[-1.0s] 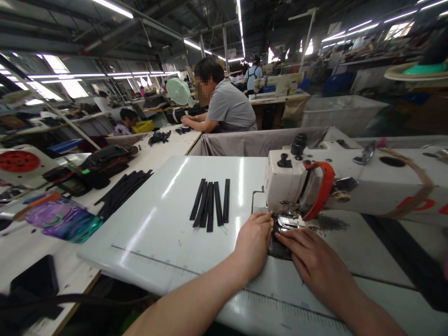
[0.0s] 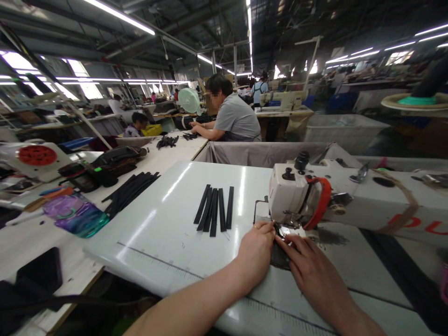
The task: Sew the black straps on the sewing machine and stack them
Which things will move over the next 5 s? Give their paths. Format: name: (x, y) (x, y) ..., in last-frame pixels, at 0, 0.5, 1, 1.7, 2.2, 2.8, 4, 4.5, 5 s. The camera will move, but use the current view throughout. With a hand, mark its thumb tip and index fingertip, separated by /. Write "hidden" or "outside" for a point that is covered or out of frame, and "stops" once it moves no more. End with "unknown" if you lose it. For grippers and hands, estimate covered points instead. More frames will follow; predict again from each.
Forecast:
black fabric strap: (277, 229) (271, 227) (275, 263) (278, 256) (279, 251) (278, 240) (276, 231) (276, 233) (254, 202)
left hand: (278, 238)/(282, 241) (265, 217)/(268, 216) (273, 245)/(271, 232) (277, 241)/(281, 248) (276, 239)/(280, 244) (275, 238)/(280, 242) (277, 239)/(280, 236) (275, 241)/(281, 237) (259, 221)/(261, 221)
right hand: (295, 255)/(277, 239) (297, 257)/(284, 244) (289, 270)/(270, 258) (289, 269)/(276, 256) (289, 262)/(277, 253) (296, 262)/(281, 257) (292, 254)/(278, 239) (293, 255)/(278, 243) (376, 259)/(379, 265)

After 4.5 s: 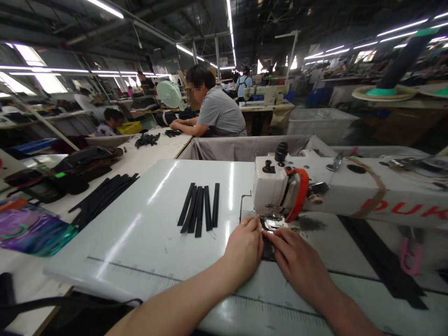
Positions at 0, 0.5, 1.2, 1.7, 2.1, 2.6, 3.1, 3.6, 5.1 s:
black fabric strap: (262, 226) (240, 197) (210, 204) stops
black fabric strap: hidden (346, 239) (261, 275) (267, 269) (266, 273) (266, 267) (267, 256) (263, 233) (258, 217)
left hand: (262, 234)/(267, 229) (246, 216)/(247, 215) (261, 232)/(259, 219) (261, 230)/(264, 234) (262, 229)/(265, 234) (262, 228)/(264, 237) (261, 226)/(265, 234) (261, 228)/(265, 235) (255, 207)/(260, 209)
right hand: (278, 246)/(264, 236) (351, 240)/(354, 245) (271, 264)/(258, 256) (282, 262)/(262, 247) (277, 261)/(261, 247) (272, 257)/(261, 246) (281, 254)/(266, 254) (280, 252)/(266, 250) (281, 247)/(268, 238)

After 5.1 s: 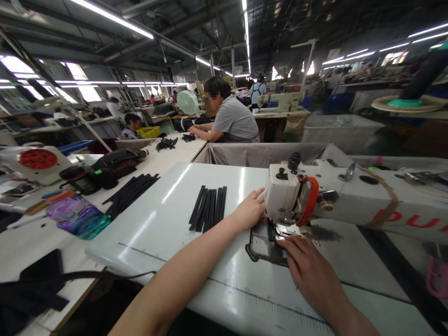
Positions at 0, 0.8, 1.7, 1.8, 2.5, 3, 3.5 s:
black fabric strap: (269, 222) (269, 254) (275, 254) (275, 251) (274, 237) (273, 228) (273, 227)
left hand: (266, 212)/(271, 214) (272, 240)/(268, 234) (273, 239)/(276, 242) (273, 237)/(277, 241) stops
right hand: (291, 252)/(278, 242) (282, 270)/(271, 262) (287, 267)/(275, 263) (288, 265)/(275, 262) (288, 257)/(278, 251) (290, 249)/(276, 234) (289, 250)/(277, 238)

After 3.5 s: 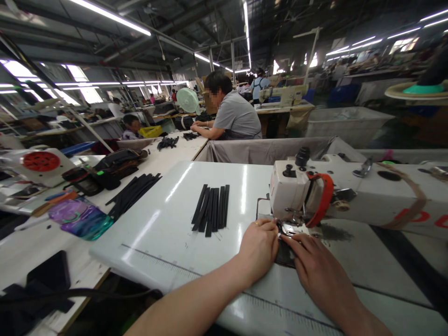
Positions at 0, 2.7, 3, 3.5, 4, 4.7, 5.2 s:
black fabric strap: (279, 228) (213, 196) stops
black fabric strap: hidden hidden (397, 262) (387, 274) (282, 304) (281, 313) (278, 306)
pink thread snips: outside outside outside outside outside (307, 237) (294, 231)
left hand: (280, 236)/(283, 241) (234, 205)/(238, 204) (247, 209)/(244, 220) (260, 220)/(256, 229) (281, 256)/(272, 254) stops

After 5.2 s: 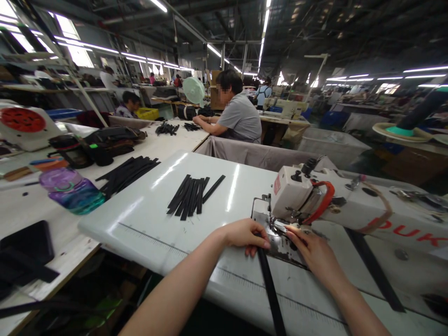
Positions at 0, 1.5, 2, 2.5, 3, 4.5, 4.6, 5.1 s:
black fabric strap: (270, 287) (272, 292) (278, 295) (281, 292) (281, 295) (275, 275) (275, 274) (275, 268)
pink thread snips: (288, 229) (306, 236) hidden hidden hidden hidden hidden hidden
left hand: (275, 249)/(267, 247) (278, 250)/(267, 247) (284, 254)/(270, 252) (285, 253)/(271, 251) (283, 252)/(268, 249) (268, 231)/(273, 233) (268, 231)/(273, 234) (272, 234)/(274, 236)
right hand: (289, 233)/(284, 229) (310, 245)/(303, 240) unknown

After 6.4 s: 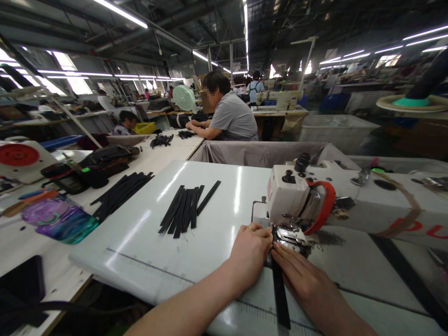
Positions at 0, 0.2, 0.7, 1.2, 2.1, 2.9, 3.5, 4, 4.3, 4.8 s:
black fabric strap: (279, 282) (279, 282) (279, 278) (280, 269) (275, 241) (274, 233) (263, 218) (278, 261) (277, 265) (278, 265)
left hand: (275, 243)/(275, 246) (275, 243)/(275, 246) (274, 243)/(275, 246) (274, 237)/(275, 243) (274, 240)/(276, 240) (275, 235)/(275, 238) (258, 211)/(259, 213) (272, 252)/(276, 249) (275, 258)/(279, 245) (275, 256)/(277, 248)
right hand: (291, 268)/(272, 253) (292, 268)/(272, 253) (289, 266)/(271, 251) (288, 258)/(272, 244) (294, 263)/(277, 254) (291, 258)/(275, 244) (292, 263)/(278, 256) (288, 264)/(276, 258) (287, 269)/(277, 263) (287, 267)/(277, 262)

